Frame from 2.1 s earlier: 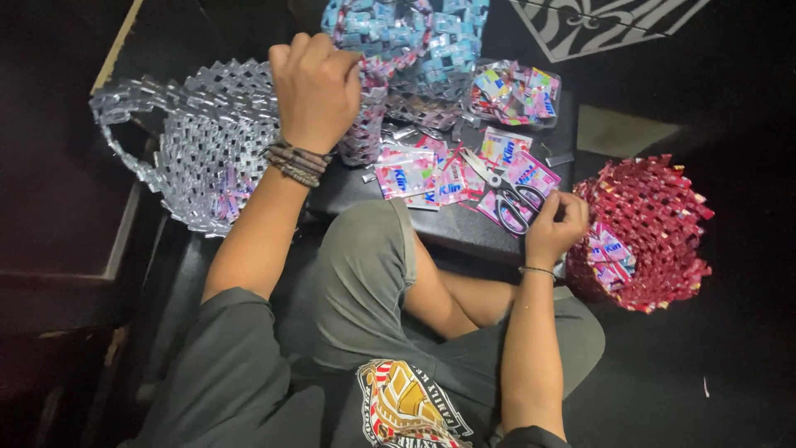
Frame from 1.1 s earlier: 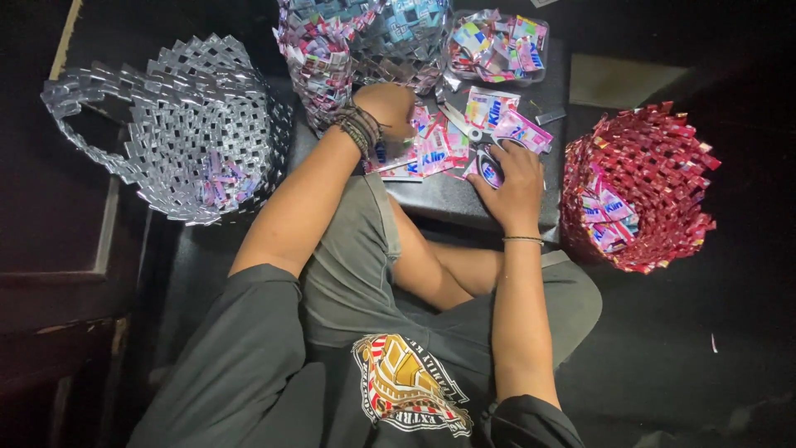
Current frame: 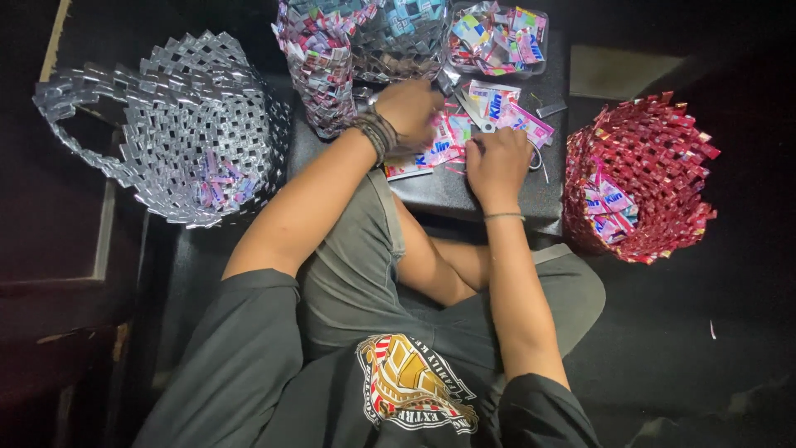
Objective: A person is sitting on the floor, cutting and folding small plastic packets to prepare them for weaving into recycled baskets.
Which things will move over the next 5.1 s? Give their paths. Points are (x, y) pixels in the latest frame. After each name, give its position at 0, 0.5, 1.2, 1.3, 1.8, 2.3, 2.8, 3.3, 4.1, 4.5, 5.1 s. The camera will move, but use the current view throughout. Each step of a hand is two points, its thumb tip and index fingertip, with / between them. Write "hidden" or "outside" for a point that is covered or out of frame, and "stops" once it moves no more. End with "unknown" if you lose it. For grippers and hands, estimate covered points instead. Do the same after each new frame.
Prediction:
black-handled scissors: (480, 121) (480, 121) (480, 121) (480, 121) (480, 121) (480, 121) (480, 121) (480, 121) (490, 140) (493, 146) (506, 151)
pink detergent sachet with green patch: (455, 132) (459, 131) (506, 139) (504, 135) (511, 130) (512, 124) (518, 133) (531, 132) (514, 106) (508, 76) (492, 98)
left hand: (430, 133)/(435, 113) (436, 172)/(439, 125) (495, 128)/(484, 132) (494, 123)/(482, 130) (491, 127)/(485, 134) (489, 118)/(488, 122) (491, 128)/(494, 130) (501, 138)/(507, 139) (491, 120)/(491, 132) (492, 91)/(490, 106) (483, 111)/(464, 137)
right hand: (465, 145)/(476, 140) (471, 131)/(479, 130) (512, 127)/(503, 145) (509, 129)/(500, 145) (518, 126)/(505, 161) (502, 139)/(502, 137) (516, 142)/(501, 149) (508, 144)/(498, 153) (492, 173)/(506, 144) (502, 176)/(516, 146) (503, 194)/(512, 146)

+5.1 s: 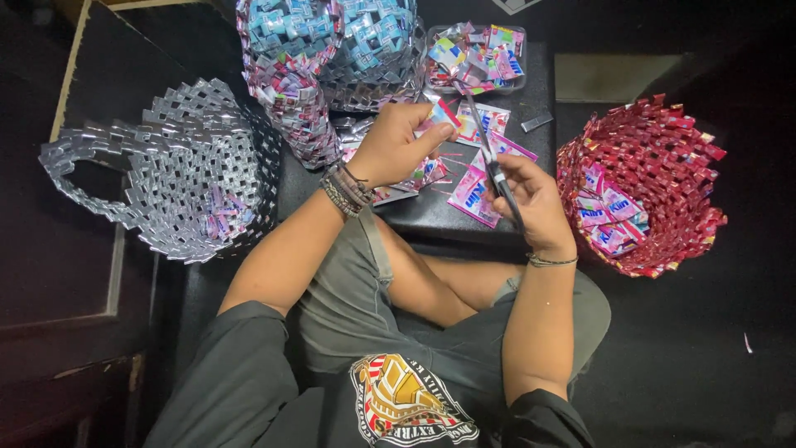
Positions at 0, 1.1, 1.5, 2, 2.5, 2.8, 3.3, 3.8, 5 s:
black-handled scissors: (491, 162) (484, 178) (484, 179) (489, 173) (521, 138) (527, 138) (527, 140) (547, 142) (504, 153)
pink detergent sachet with green patch: (439, 119) (442, 135) (443, 133) (439, 133) (452, 129) (479, 176) (483, 170) (486, 166) (460, 120)
left hand: (450, 128)/(435, 155) (451, 145)/(429, 162) (450, 143)/(431, 161) (448, 138)/(427, 157) (437, 152)/(426, 155) (466, 177)/(485, 180) (473, 166)/(490, 165) (475, 166)/(486, 159) (460, 132)/(478, 130)
right hand: (489, 206)/(497, 156) (478, 212)/(484, 170) (478, 210)/(484, 171) (482, 198)/(491, 163) (515, 179)/(517, 144) (518, 178)/(522, 143) (520, 179)/(521, 144) (512, 165)/(534, 145) (464, 177)/(502, 147)

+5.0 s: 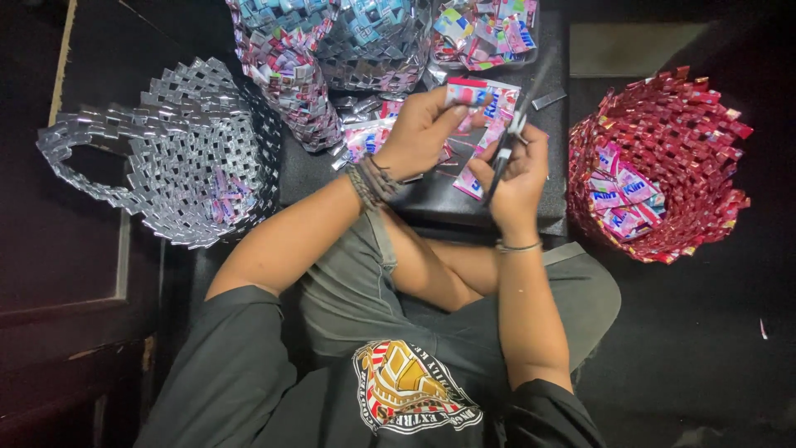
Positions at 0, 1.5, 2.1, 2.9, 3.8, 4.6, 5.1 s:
black-handled scissors: (512, 134) (504, 181) (503, 182) (486, 143) (486, 179) stops
pink detergent sachet with green patch: (465, 98) (463, 136) (466, 142) (460, 108) (512, 128) (510, 136) (517, 145)
left hand: (465, 112)/(485, 109) (446, 147)/(446, 166) (452, 151)/(448, 167) (448, 128)/(462, 130) (499, 206)/(509, 129) (490, 196)/(499, 147) (487, 167)/(489, 144)
right hand: (469, 160)/(511, 127) (492, 210)/(496, 169) (489, 207)/(494, 170) (493, 176)/(502, 140) (488, 154)/(559, 120) (512, 149)/(517, 131) (496, 159)/(508, 147)

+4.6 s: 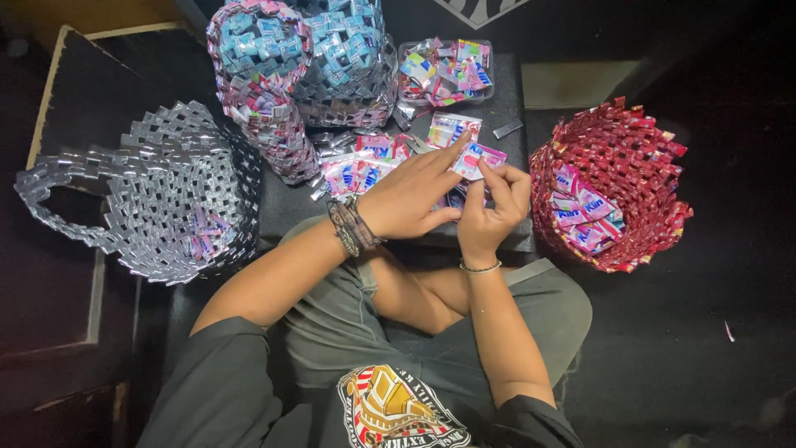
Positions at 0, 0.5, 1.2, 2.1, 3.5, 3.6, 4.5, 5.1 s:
pink detergent sachet with green patch: (474, 162) (482, 170) (463, 182) (461, 183) (456, 179) (455, 179) (465, 184) (461, 178)
left hand: (461, 217)/(466, 172) (456, 191)/(457, 170) (452, 190)/(451, 174) (447, 172)/(456, 165) (458, 174)/(457, 184) (457, 175)/(457, 184) (453, 177)/(455, 183) (453, 167)/(453, 178)
right hand: (477, 174)/(479, 157) (466, 184)/(476, 172) (467, 176)/(463, 169) (482, 183)/(476, 175) (467, 180)/(468, 174) (467, 181)/(468, 175) (479, 174)/(477, 171) (474, 172)/(475, 175)

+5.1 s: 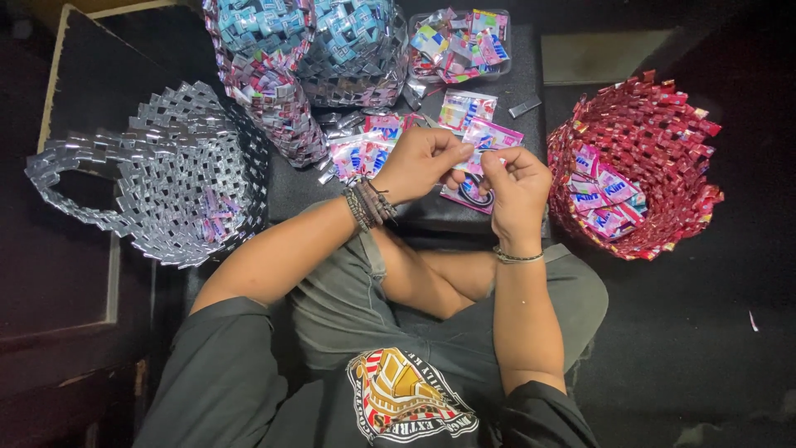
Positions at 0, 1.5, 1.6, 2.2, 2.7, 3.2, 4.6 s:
pink detergent sachet with green patch: (474, 161) (477, 158) (484, 153) (482, 154) (480, 148) (482, 147) (469, 144)
left hand: (465, 149)/(465, 160) (475, 156)/(475, 160) (476, 147)/(481, 157) (467, 143)/(469, 159) (475, 166)/(473, 162) (472, 157)/(469, 166) (470, 149)/(468, 156)
right hand: (487, 153)/(488, 157) (494, 152)/(492, 162) (507, 150)/(500, 161) (507, 153)/(490, 165) (500, 151)/(488, 162) (499, 151)/(482, 171) (474, 158)/(480, 158)

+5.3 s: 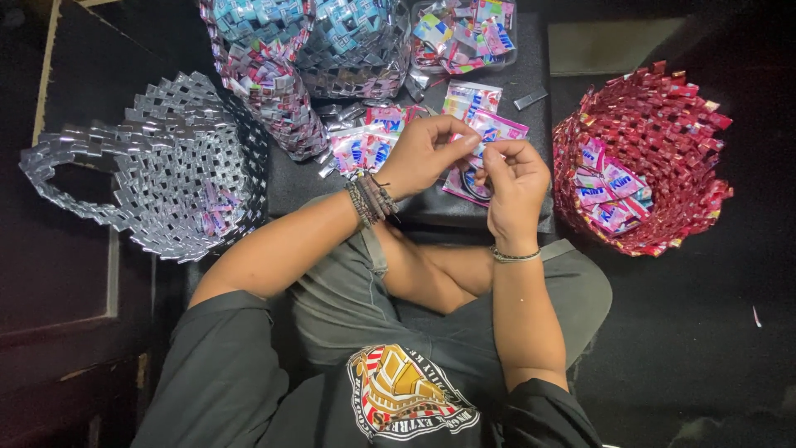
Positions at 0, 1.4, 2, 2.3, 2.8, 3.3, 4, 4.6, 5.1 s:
pink detergent sachet with green patch: (480, 151) (492, 148) (498, 145) (500, 149) (491, 137) (488, 138) (483, 143) (484, 144) (484, 150)
left hand: (476, 140)/(478, 137) (475, 136)/(486, 140) (478, 145)/(484, 140) (479, 149)/(485, 148) (466, 131)/(471, 140) (478, 156)/(483, 141) (473, 149)/(463, 160) (479, 153)/(460, 165) (471, 154)/(465, 169)
right hand: (491, 149)/(491, 148) (514, 140)/(506, 151) (502, 140)/(498, 146) (498, 138)/(496, 151) (537, 137)/(497, 130) (518, 147)/(513, 143) (483, 157)/(481, 165) (487, 151)/(488, 153) (507, 159)/(494, 169)

